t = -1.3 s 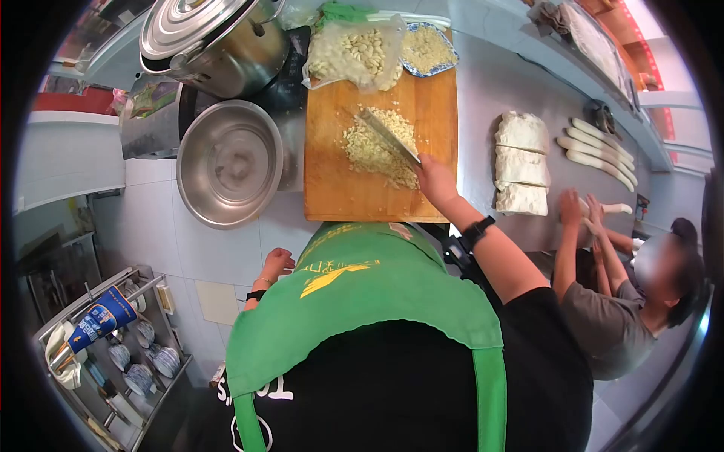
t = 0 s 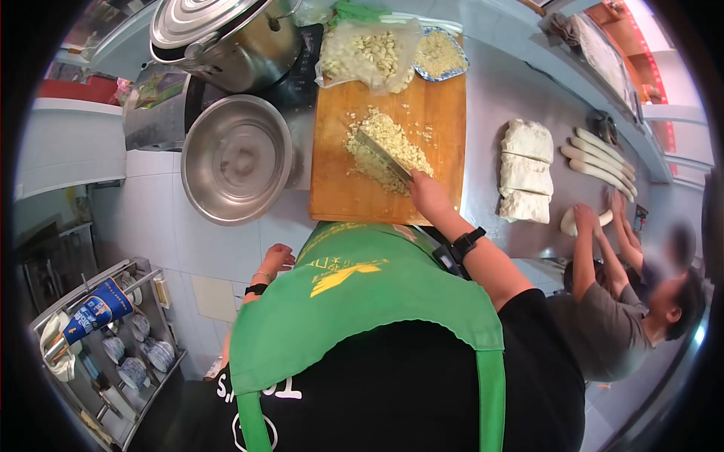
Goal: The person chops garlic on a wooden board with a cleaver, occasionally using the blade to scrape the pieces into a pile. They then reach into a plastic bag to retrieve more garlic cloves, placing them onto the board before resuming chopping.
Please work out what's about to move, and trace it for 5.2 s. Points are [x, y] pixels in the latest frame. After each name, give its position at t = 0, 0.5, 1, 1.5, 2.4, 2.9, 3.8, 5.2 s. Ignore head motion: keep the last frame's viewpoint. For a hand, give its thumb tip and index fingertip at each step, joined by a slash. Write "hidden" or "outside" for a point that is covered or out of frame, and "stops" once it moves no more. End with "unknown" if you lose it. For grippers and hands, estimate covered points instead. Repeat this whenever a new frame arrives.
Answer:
steel cleaver: [384, 156] [373, 170] [376, 168] [365, 194] [394, 142] [419, 148] [395, 142] [389, 131]
left hand: [289, 248]/[290, 248] [287, 252]/[288, 253] [285, 254]/[287, 253] [285, 255]/[285, 256] [288, 257]/[288, 258] [287, 253]/[288, 253] [290, 252]/[283, 252] [334, 74]/[330, 81]
right hand: [410, 181]/[413, 177] [402, 199]/[407, 196] [403, 197]/[408, 195] [400, 218]/[401, 213] [416, 178]/[421, 176] [434, 186]/[438, 183] [411, 178]/[415, 177] [429, 161]/[425, 156]

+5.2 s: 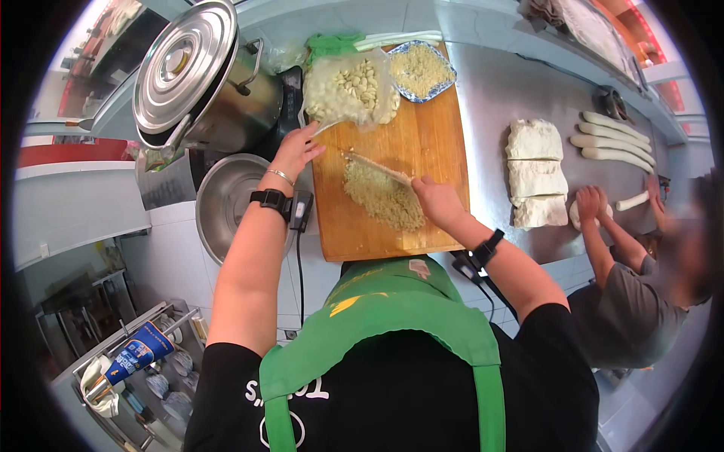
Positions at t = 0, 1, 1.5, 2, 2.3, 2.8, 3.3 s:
steel cleaver: [380, 169] [384, 193] [394, 190] [412, 186] [389, 182] [368, 184] [361, 182]
left hand: [315, 123]/[314, 129] [302, 99]/[308, 100] [295, 154]/[302, 152] [312, 220]/[317, 221] [314, 236]/[314, 239] [312, 243]/[304, 252] [311, 248]/[302, 257]
right hand: [426, 193]/[421, 189] [421, 222]/[419, 215] [423, 222]/[424, 219] [417, 226]/[421, 223] [407, 219]/[413, 216] [393, 216]/[397, 212] [386, 214]/[392, 209]

